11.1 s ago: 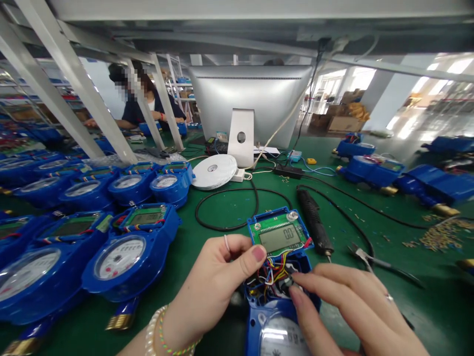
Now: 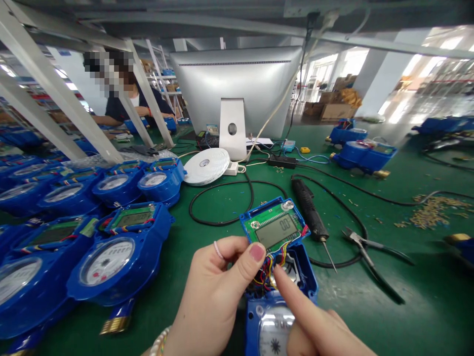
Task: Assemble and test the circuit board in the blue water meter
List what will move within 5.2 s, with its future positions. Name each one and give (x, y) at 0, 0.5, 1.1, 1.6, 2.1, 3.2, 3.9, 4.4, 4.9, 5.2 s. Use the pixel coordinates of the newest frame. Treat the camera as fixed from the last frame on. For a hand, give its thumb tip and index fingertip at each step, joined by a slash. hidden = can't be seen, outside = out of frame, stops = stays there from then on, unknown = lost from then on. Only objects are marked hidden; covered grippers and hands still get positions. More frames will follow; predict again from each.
green LCD circuit board in blue tray: (275, 228) (274, 228) (278, 231) (276, 230) (277, 232) (291, 246) (287, 251) (293, 248) (294, 253) (295, 265)
left hand: (262, 245)/(256, 274) (263, 246)/(260, 272) (260, 245)/(260, 271) (264, 243)/(263, 272) (263, 242)/(261, 272) (271, 270)/(266, 231) (284, 285)/(276, 237) (283, 285)/(277, 222) (273, 272)/(276, 222) (270, 282)/(274, 234)
right hand: outside/(266, 270) outside/(270, 286) unknown

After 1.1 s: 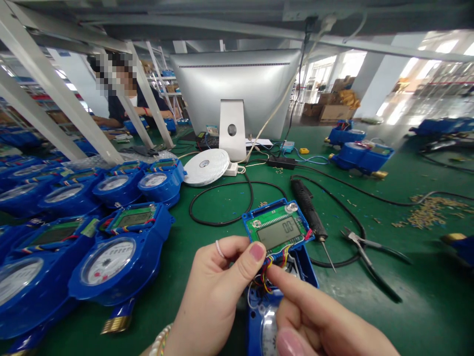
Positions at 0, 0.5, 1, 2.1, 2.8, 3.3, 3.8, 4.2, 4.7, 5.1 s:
green LCD circuit board in blue tray: (277, 230) (275, 229) (276, 232) (290, 246) (286, 251) (292, 247) (293, 252) (294, 264) (293, 260) (288, 259)
left hand: (260, 244)/(260, 270) (263, 242)/(263, 271) (262, 241)/(260, 271) (270, 268)/(265, 231) (283, 284)/(275, 237) (282, 284)/(276, 222) (272, 271)/(275, 222) (269, 282)/(273, 233) (286, 303)/(269, 235) (296, 305)/(268, 233)

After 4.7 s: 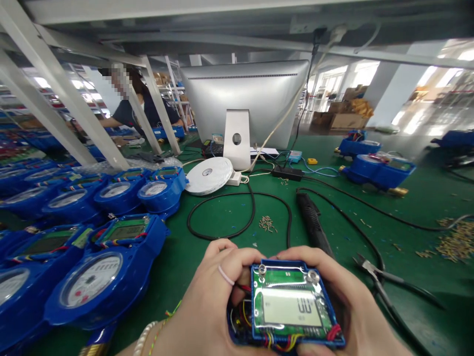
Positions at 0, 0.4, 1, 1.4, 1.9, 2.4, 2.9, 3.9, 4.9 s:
left hand: outside/(265, 266) outside/(265, 262) outside/(266, 262) outside/(265, 268) outside/(267, 265) outside/(267, 269) outside/(267, 272) (292, 354)/(269, 275) (285, 345)/(267, 270)
right hand: (282, 354)/(274, 256) (295, 338)/(295, 333) (297, 342)/(294, 340) unknown

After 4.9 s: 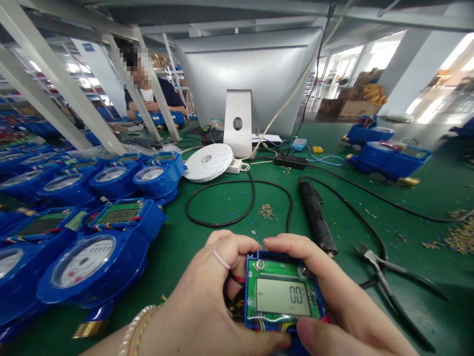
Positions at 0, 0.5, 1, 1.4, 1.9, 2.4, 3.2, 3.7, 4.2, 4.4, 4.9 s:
green LCD circuit board in blue tray: (284, 293) (284, 292) (285, 294) (285, 293) (281, 291) (282, 277) (267, 288) (269, 275) (273, 271) (273, 271) (269, 288)
left hand: (280, 331)/(264, 257) (284, 328)/(267, 261) (279, 320)/(268, 259) (286, 328)/(262, 257) (278, 321)/(261, 255) (259, 354)/(246, 267) (266, 294)/(239, 279) (263, 289)/(251, 289) (261, 338)/(248, 308) (282, 348)/(247, 300) (266, 290)/(245, 278)
right hand: (297, 313)/(272, 248) (293, 314)/(278, 243) outside/(253, 248) (260, 337)/(254, 249) (257, 301)/(252, 244) (263, 294)/(264, 243) (252, 306)/(255, 247) (262, 292)/(267, 241) (265, 290)/(271, 241) (264, 292)/(272, 241) (258, 308)/(263, 252)

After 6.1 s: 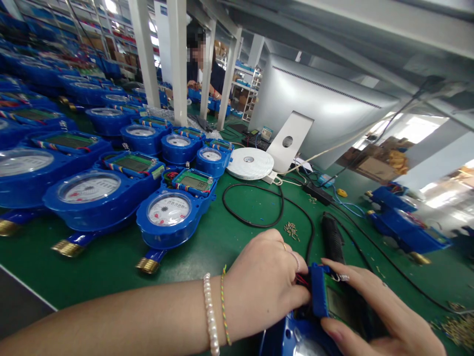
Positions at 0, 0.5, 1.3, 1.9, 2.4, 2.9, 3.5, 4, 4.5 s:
green LCD circuit board in blue tray: (337, 299) (333, 295) (336, 295) (336, 298) (336, 306) (341, 305) (339, 304) (332, 304) (327, 304)
left hand: (311, 293)/(303, 294) (308, 292)/(299, 298) (344, 336)/(300, 296) (305, 290)/(300, 285) (296, 288)/(304, 283) (317, 317)/(305, 315) (304, 298)/(306, 287) (301, 291)/(305, 289) (294, 289)/(303, 274)
right hand: (327, 311)/(330, 270) (319, 307)/(325, 267) (323, 303)/(323, 268) (318, 309)/(323, 268) (317, 312)/(325, 271) (322, 314)/(330, 272) (321, 313)/(328, 271) (315, 315)/(322, 272) (309, 308)/(315, 271)

